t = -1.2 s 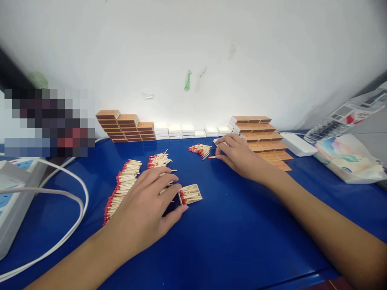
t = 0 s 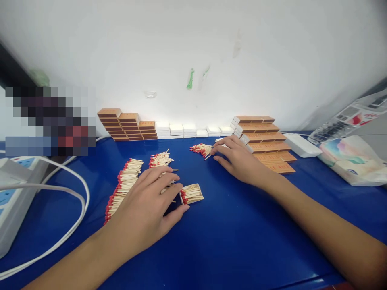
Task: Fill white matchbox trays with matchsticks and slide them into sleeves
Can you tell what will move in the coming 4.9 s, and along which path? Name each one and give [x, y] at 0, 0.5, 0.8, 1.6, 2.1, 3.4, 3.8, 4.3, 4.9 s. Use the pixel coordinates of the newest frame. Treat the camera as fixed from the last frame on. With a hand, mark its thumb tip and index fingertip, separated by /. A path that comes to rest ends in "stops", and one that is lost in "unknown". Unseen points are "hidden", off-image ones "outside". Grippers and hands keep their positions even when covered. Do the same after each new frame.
red-tipped matchstick: [209, 156] [210, 158] [210, 160] [190, 189] hidden hidden hidden hidden hidden
red-tipped matchstick: hidden hidden hidden hidden [212, 159] [212, 162] [201, 172] [192, 193] hidden
right hand: [217, 156]/[211, 157] [216, 156]/[210, 155] [216, 156]/[216, 161] [200, 179]/[198, 183] [216, 156]/[212, 155] [217, 161]/[218, 164] [210, 170]/[208, 173] [204, 189]/[204, 191] [204, 192]/[204, 194]

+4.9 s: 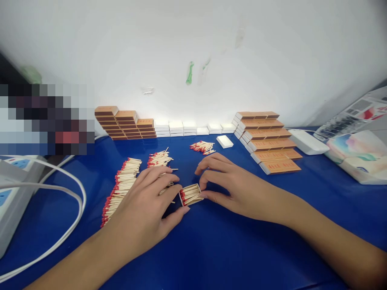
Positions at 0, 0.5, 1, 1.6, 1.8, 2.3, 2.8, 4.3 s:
right hand: [204, 192]/[205, 195] [202, 199]/[200, 201] [200, 199]/[195, 203] [197, 200]/[196, 201] [197, 201]/[199, 202] [195, 203]/[196, 204] [196, 198]/[193, 202] [218, 159]/[221, 162]

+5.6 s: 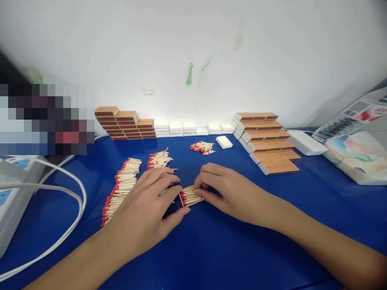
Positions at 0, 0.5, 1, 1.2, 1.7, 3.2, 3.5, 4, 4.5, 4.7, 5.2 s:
red-tipped matchstick: hidden [208, 153] [209, 156] [209, 158] [190, 189] hidden hidden hidden hidden hidden hidden
small bunch of red-tipped matchsticks: hidden hidden hidden hidden hidden [207, 153] [208, 154] [207, 155] [205, 164] stops
right hand: [199, 190]/[199, 195] [219, 155]/[216, 155] [215, 156]/[213, 156] [216, 156]/[217, 160] [200, 182]/[201, 189] [215, 154]/[212, 154] [215, 154]/[216, 157] [213, 154]/[214, 157] [210, 163]/[211, 164] [211, 162]/[212, 166] [212, 163]/[214, 166]

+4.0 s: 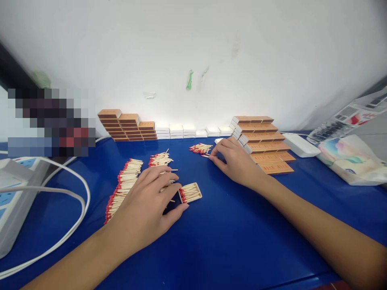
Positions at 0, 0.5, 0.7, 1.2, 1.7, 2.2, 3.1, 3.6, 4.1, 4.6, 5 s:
small bunch of red-tipped matchsticks: [206, 156] [204, 165] [204, 165] [204, 164] [205, 165] [205, 168] [190, 187] hidden hidden hidden hidden
right hand: [213, 156]/[214, 158] [209, 164]/[210, 165] [211, 163]/[211, 167] [211, 164]/[213, 167] [212, 163]/[213, 167] [211, 166]/[213, 170] [198, 181]/[199, 185] [197, 182]/[193, 187] [212, 162]/[208, 164] [216, 155]/[210, 151] [215, 155]/[209, 154]

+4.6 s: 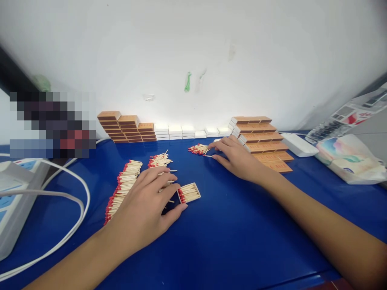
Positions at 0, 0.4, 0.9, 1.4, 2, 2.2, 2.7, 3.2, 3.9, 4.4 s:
red-tipped matchstick: [208, 155] [208, 155] [210, 158] [210, 159] [201, 170] [190, 198] [192, 193] [190, 193] hidden hidden
right hand: [214, 156]/[209, 152] [213, 155]/[208, 154] [214, 155]/[214, 159] [212, 158]/[212, 160] [203, 169]/[205, 172] [192, 185]/[194, 189] [193, 203]/[202, 195] [197, 193]/[201, 198] [197, 189]/[195, 190] [196, 193]/[198, 196]

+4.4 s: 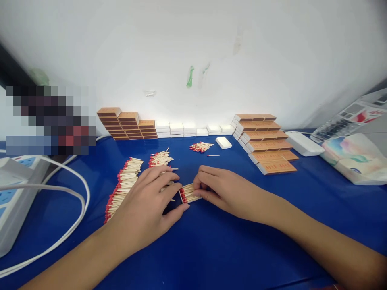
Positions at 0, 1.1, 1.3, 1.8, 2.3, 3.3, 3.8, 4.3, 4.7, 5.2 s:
white matchbox tray: [191, 193] [190, 196] [190, 197] [189, 196] [190, 196] [187, 178] [187, 178] [189, 180] hidden hidden
brown matchbox sleeve: [147, 123] [147, 123] [147, 123] [146, 123] [152, 118] [207, 175] [206, 173] [206, 175] [194, 197] [225, 153]
left hand: [185, 201]/[183, 189] [184, 205]/[181, 194] [184, 205]/[182, 193] [185, 205]/[180, 195] [185, 205]/[182, 192] [182, 189]/[179, 177] [181, 189]/[182, 174] [184, 194]/[183, 178] [195, 217]/[190, 184] [185, 193]/[188, 181]
right hand: [197, 192]/[200, 195] [197, 156]/[197, 160] [170, 136]/[172, 137] [147, 128]/[150, 123] [154, 118]/[157, 118] [215, 186]/[211, 175] [213, 183]/[205, 167] [213, 185]/[205, 170] [207, 204]/[196, 189] [235, 159]/[228, 144]

